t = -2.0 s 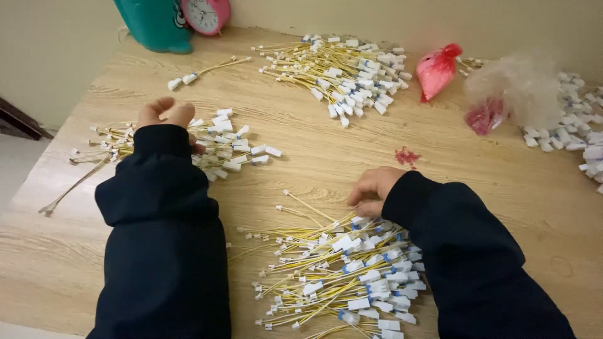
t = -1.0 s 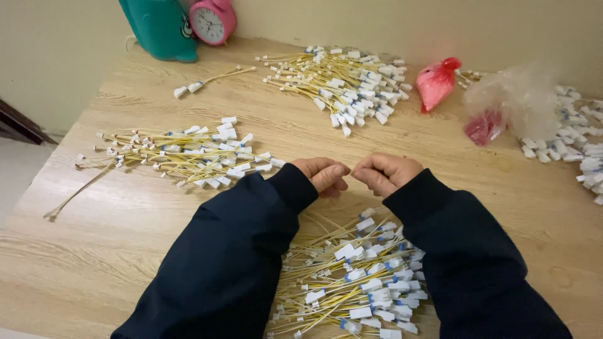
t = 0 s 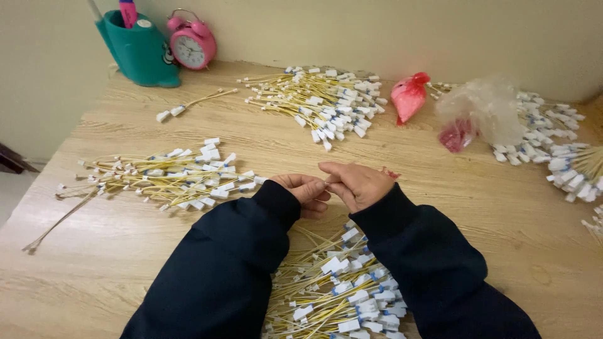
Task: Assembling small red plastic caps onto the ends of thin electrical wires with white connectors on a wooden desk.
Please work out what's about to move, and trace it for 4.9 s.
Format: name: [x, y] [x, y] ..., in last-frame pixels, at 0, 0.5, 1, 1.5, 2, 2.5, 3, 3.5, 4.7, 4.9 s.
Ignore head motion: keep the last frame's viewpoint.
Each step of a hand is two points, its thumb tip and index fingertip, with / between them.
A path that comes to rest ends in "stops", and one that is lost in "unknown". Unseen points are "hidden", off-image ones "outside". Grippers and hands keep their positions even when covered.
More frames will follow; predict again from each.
yellow wire with white connectors: [330, 186] [345, 170] [341, 173] [342, 176] [336, 174] [327, 187] [327, 178] stops
small red plastic cap: hidden hidden hidden hidden [356, 157] [339, 174] [335, 174] [325, 177] hidden hidden
left hand: [325, 183]/[324, 187] [311, 174]/[312, 179] [308, 173]/[311, 178] [310, 175]/[311, 180] [313, 175]/[312, 177] [316, 174]/[315, 177] [316, 174]/[316, 177] [321, 177]/[320, 180] stops
right hand: [329, 184]/[321, 166] [404, 177]/[404, 170] [393, 188]/[396, 183] [400, 172]/[404, 170] [362, 164]/[358, 160] [345, 177]/[341, 174] [337, 181]/[338, 173] [331, 180]/[327, 164] [327, 181]/[320, 166] [330, 182]/[320, 164]

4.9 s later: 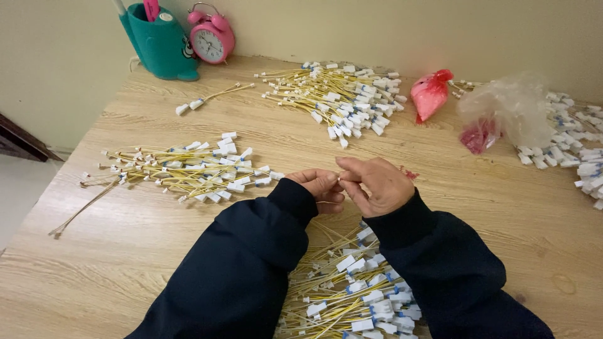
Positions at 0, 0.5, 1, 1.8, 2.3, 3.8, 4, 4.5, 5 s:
yellow wire with white connectors: [340, 179] [342, 177] [342, 179] [341, 177] [343, 178] [355, 174] [350, 171] [344, 176] [346, 175]
right hand: [345, 179]/[336, 161] [348, 177]/[339, 157] [346, 179]/[338, 159] [344, 177]/[342, 160] [346, 178]/[343, 162] [347, 175]/[343, 167] [356, 166]/[356, 163] [350, 170]/[349, 172] [353, 170]/[349, 169]

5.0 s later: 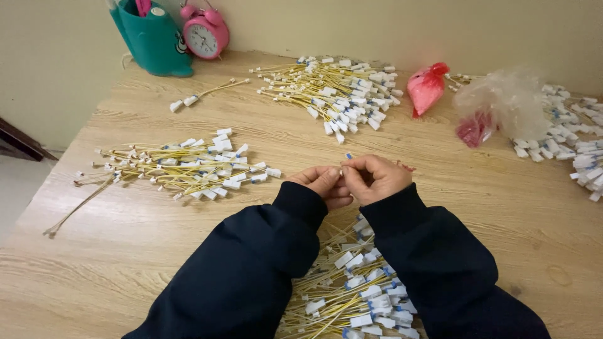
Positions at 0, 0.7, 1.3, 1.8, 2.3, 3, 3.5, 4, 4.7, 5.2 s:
yellow wire with white connectors: [343, 169] [338, 169] [351, 156] [337, 167] [341, 166] [337, 150] [291, 151] [217, 142] stops
yellow wire with white connectors: hidden hidden hidden hidden hidden hidden hidden [325, 213] [349, 186] [347, 182]
small red plastic cap: hidden [333, 169] hidden hidden hidden [303, 154] hidden hidden hidden hidden
left hand: [337, 172]/[339, 174] [327, 169]/[335, 172] [336, 167]/[340, 168] [331, 165]/[334, 170] [335, 169]/[339, 169] [301, 153]/[310, 156] [269, 130]/[274, 139] [185, 125]/[149, 114] [309, 159]/[314, 150] [310, 159]/[313, 155]
right hand: [350, 164]/[346, 164] [345, 167]/[340, 163] [345, 167]/[342, 162] [343, 167]/[339, 160] [345, 167]/[344, 161] [354, 160]/[350, 153] [343, 196]/[340, 186] [334, 226]/[342, 223] [358, 198]/[359, 200] [357, 220]/[347, 196]

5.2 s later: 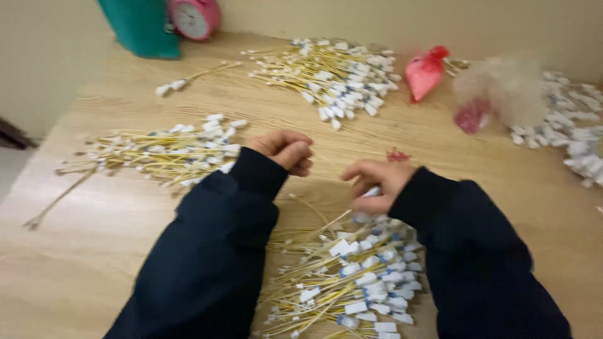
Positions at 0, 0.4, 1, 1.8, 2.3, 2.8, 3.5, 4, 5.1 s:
yellow wire with white connectors: [343, 169] [328, 153] [341, 156] [353, 164] [354, 164] [358, 176] [357, 175] [356, 176] [345, 182]
small red plastic cap: hidden hidden hidden hidden hidden hidden hidden [406, 162] [345, 158]
left hand: [306, 146]/[309, 141] [290, 132]/[293, 126] [306, 149]/[303, 147] [320, 161]/[317, 160] [321, 162]/[318, 160] [324, 164]/[324, 158] [321, 164]/[322, 158] [321, 164]/[323, 159] [328, 167]/[330, 162]
right hand: [353, 208]/[343, 183] [380, 185]/[376, 185] [406, 171]/[408, 165] [400, 168]/[403, 164] [406, 163]/[408, 163] [399, 146]/[399, 151] [404, 165]/[407, 161] [411, 158]/[414, 159] [343, 160]/[347, 157]

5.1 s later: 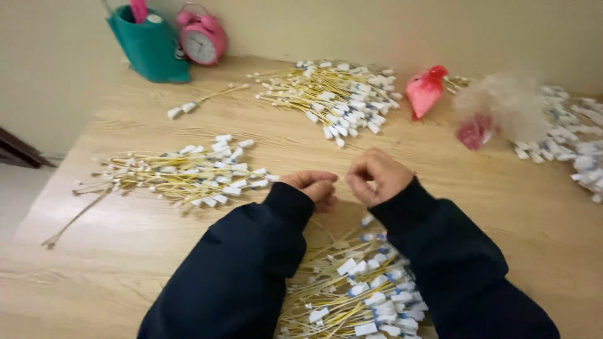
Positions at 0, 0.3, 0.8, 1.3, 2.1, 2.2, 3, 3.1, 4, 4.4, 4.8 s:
yellow wire with white connectors: [350, 199] [343, 191] [347, 199] [347, 200] [344, 202] [344, 202] [343, 202] [343, 202] [339, 205] [339, 205] [344, 182]
left hand: [332, 185]/[334, 179] [336, 188]/[338, 184] [334, 188]/[336, 188] [334, 189]/[333, 188] [333, 195]/[333, 194] [335, 196]/[334, 194] [331, 191]/[332, 193] [331, 192]/[332, 194] [333, 201]/[334, 199] [331, 198]/[334, 197] [325, 180]/[325, 171]
right hand: [347, 177]/[350, 174] [340, 181]/[339, 181] [341, 190]/[336, 183] [335, 187]/[335, 182] [338, 195]/[325, 187] [339, 198]/[326, 189] [336, 192]/[325, 186] [335, 193]/[324, 186] [337, 202]/[324, 193] [351, 206]/[340, 198] [344, 188]/[338, 178]

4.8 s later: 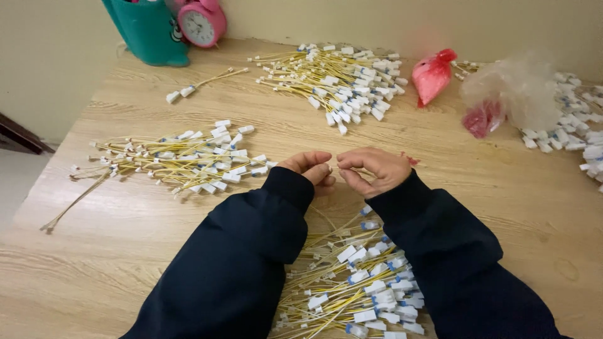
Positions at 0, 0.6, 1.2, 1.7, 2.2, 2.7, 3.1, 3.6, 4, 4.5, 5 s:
yellow wire with white connectors: [347, 169] [340, 168] stops
left hand: [327, 168]/[327, 158] [331, 165]/[332, 168] [333, 164]/[332, 169] [332, 163]/[333, 168] [331, 165]/[333, 167] [332, 165]/[335, 168] [331, 160]/[333, 165] stops
right hand: [346, 176]/[340, 166] [343, 169]/[337, 159] [341, 167]/[337, 163] stops

